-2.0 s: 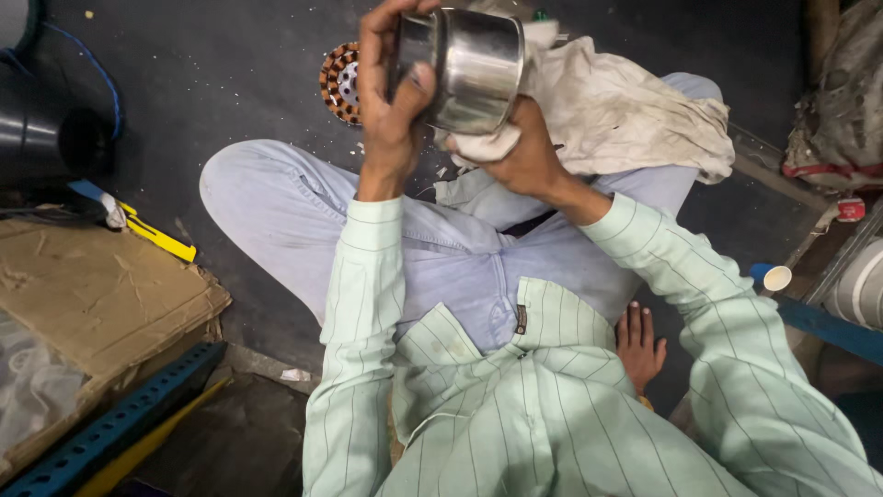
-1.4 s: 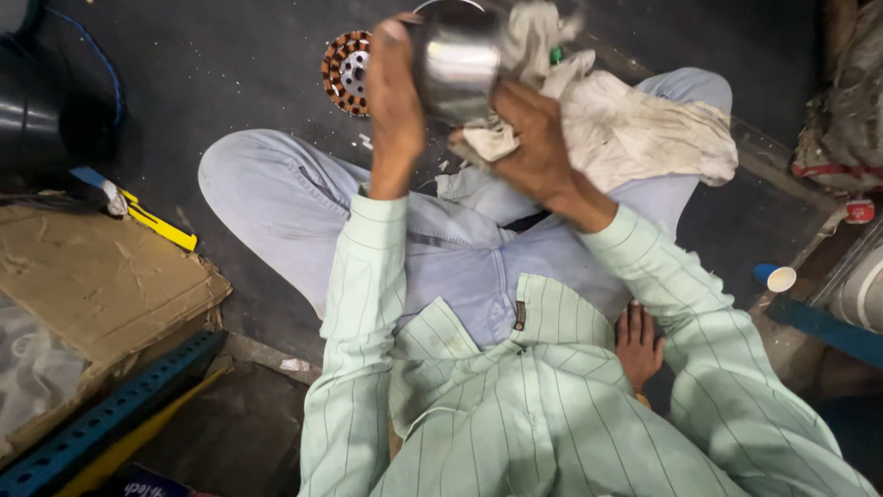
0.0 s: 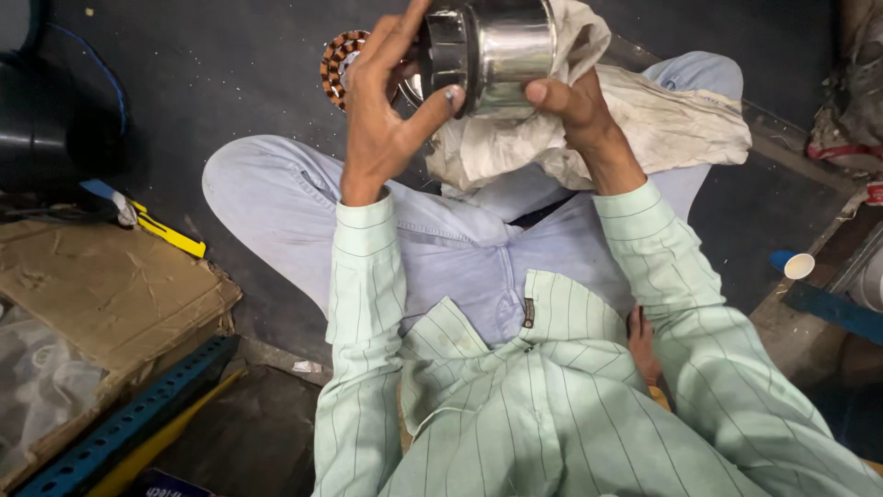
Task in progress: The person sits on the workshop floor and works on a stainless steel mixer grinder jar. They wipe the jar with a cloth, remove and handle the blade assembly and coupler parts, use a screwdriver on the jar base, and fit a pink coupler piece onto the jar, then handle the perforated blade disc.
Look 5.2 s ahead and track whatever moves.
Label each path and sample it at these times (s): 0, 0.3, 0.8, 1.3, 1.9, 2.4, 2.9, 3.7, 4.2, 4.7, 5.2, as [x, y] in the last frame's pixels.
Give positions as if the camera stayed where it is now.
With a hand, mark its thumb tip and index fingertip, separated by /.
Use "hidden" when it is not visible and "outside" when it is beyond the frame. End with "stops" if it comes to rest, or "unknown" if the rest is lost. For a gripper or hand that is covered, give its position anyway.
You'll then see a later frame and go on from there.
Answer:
small steel grinder jar: [490, 58] [495, 58] [499, 55] [498, 62] [504, 74] [514, 60] [501, 71] [460, 51] [435, 55] [460, 59] [430, 48]
dirty white cloth: [593, 117] [598, 120] [594, 118] [585, 122] [566, 140] [568, 136] [573, 135] [572, 124] [607, 108] [645, 89] [645, 89]
left hand: [456, 93]/outside [469, 98]/outside [472, 107]/[441, 6] [452, 119]/[473, 87] [506, 133]/[465, 33] [453, 73]/[445, 40] [438, 88]/[441, 64] [465, 104]/[412, 14] [417, 79]/[359, 0] [496, 93]/[424, 10] [413, 57]/[342, 11]
right hand: [537, 94]/[514, 27] [546, 88]/[521, 24] [547, 91]/[530, 22] [567, 38]/[506, 37] [588, 38]/[516, 34] [576, 80]/[528, 57] [549, 109]/[541, 47] [480, 96]/[535, 5] [657, 38]/outside [484, 72]/[482, 53] [492, 57]/[490, 42]

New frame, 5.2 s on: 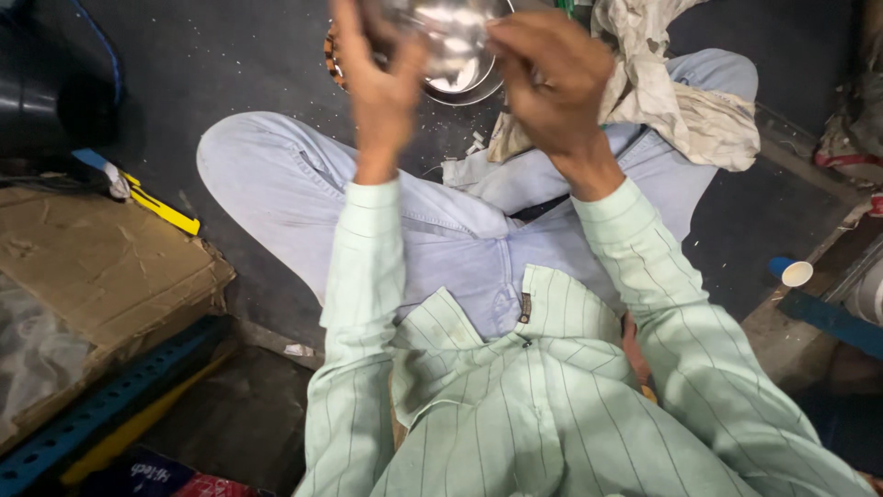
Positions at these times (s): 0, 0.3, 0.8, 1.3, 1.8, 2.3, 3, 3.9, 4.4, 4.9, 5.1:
small steel grinder jar: [439, 28] [289, 9] outside outside stops
medium steel grinder jar with black base: [453, 72] [453, 72] [453, 72] [453, 72] [475, 8] outside [396, 16] [435, 21] [442, 23] [436, 22] [420, 20]
dirty white cloth: [651, 90] [651, 90] [651, 90] [651, 90] [651, 90] [644, 27] [805, 19] stops
red and green handled pliers: [551, 59] [551, 59] [551, 59] [551, 59] [551, 59] [551, 59] [565, 68] [529, 17] [534, 23] [523, 27] [511, 32]
left hand: [421, 38]/outside outside outside unknown
right hand: [502, 41]/[501, 26] [540, 58]/[540, 45] [533, 80]/[531, 71] [515, 42]/[518, 23] [526, 2]/[526, 4] [613, 93]/[610, 63] [567, 92]/[578, 58] [591, 38]/[572, 12] [587, 47]/[587, 25] [567, 56]/[562, 33] [558, 56]/[560, 37]

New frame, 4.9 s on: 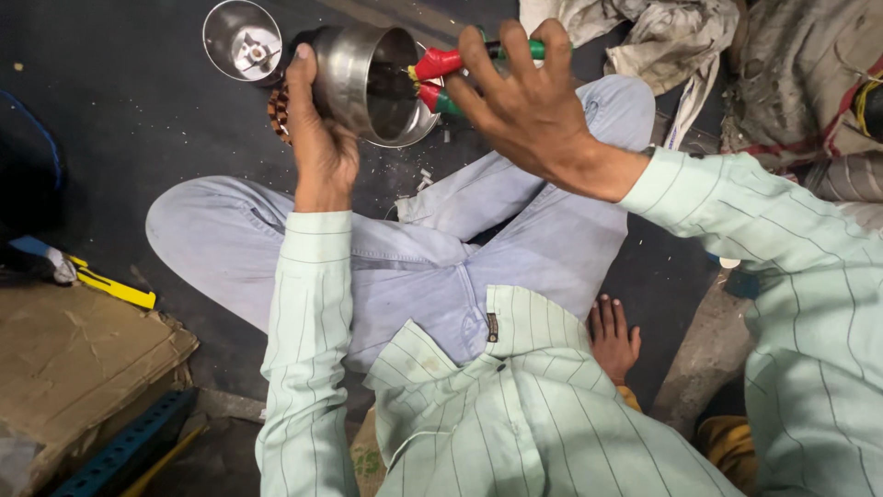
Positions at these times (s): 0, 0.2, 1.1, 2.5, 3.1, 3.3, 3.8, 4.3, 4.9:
medium steel grinder jar with black base: [362, 81] [348, 81] [396, 131] [380, 91] [389, 116] [383, 117] [232, 86] [355, 105] [336, 104]
red and green handled pliers: [441, 77] [433, 82] [468, 103] [460, 81] [473, 131] [466, 134] [514, 66] [503, 81] [483, 108]
left hand: [298, 54]/[321, 45] [291, 62]/[307, 57] [347, 76]/[371, 94] [323, 56]/[344, 77] [343, 66]/[344, 93] [337, 67]/[344, 91] [150, 87]/[175, 64] [259, 71]/[297, 65] [262, 67]/[299, 66]
right hand: [486, 97]/[478, 79] [479, 97]/[478, 82] [504, 91]/[503, 80] [499, 102]/[492, 84] [492, 178]/[482, 154] [485, 175]/[498, 149] [506, 108]/[525, 100] [411, 172]/[411, 103] [373, 163]/[371, 107]

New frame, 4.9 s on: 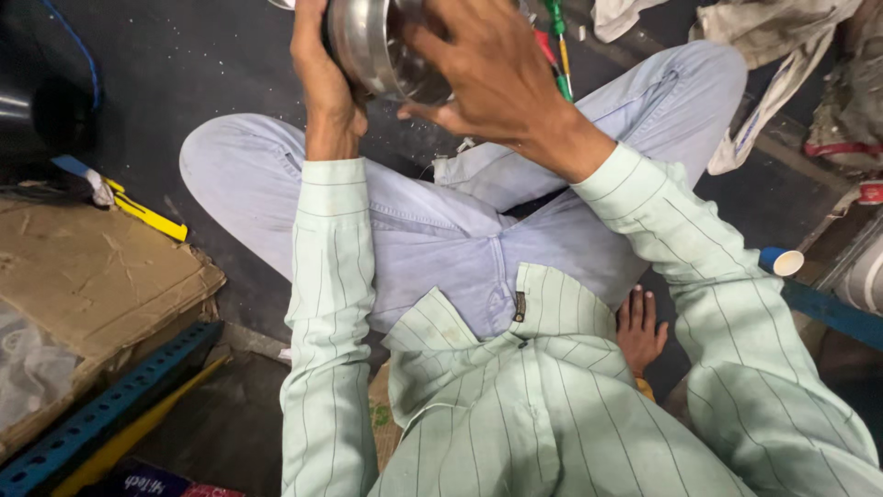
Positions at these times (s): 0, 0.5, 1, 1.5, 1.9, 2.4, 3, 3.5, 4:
medium steel grinder jar with black base: [384, 44] [402, 61] [416, 59] [413, 55] [409, 61] [408, 62] [405, 58] [406, 61] [475, 8]
left hand: outside outside outside/[397, 2] outside outside [344, 2]/[386, 4] outside/[385, 1] [343, 1]/[387, 5] [414, 28]/outside
right hand: [418, 117]/[425, 51] [424, 108]/[400, 33] [439, 109]/[438, 56] [430, 114]/[422, 40] [422, 115]/[412, 60] [419, 119]/[412, 63] [417, 123]/[407, 51] [414, 131]/[407, 59] [467, 41]/outside

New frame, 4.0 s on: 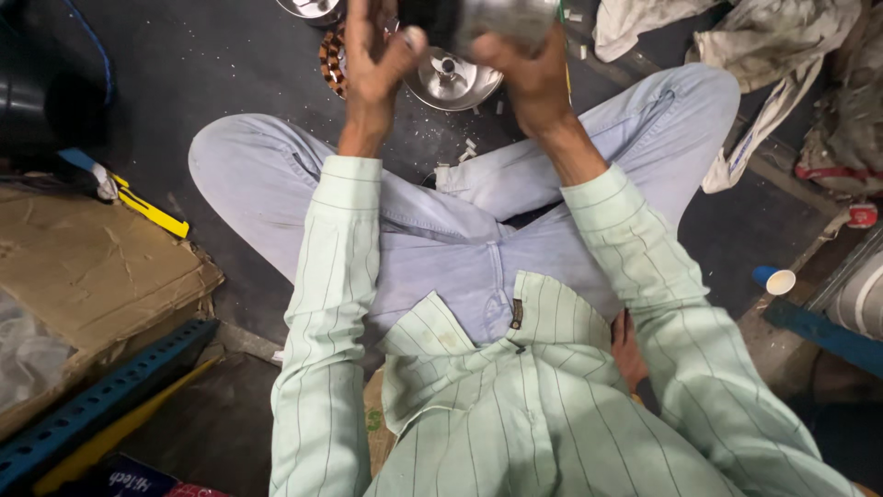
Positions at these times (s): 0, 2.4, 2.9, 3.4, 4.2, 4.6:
medium steel grinder jar with black base: [480, 22] [455, 50] [451, 51] [451, 44] [451, 32] [454, 15]
left hand: [421, 38]/outside [479, 82]/[424, 14] unknown
right hand: [471, 52]/[468, 12] [473, 96]/[497, 40] [472, 92]/[499, 49] unknown

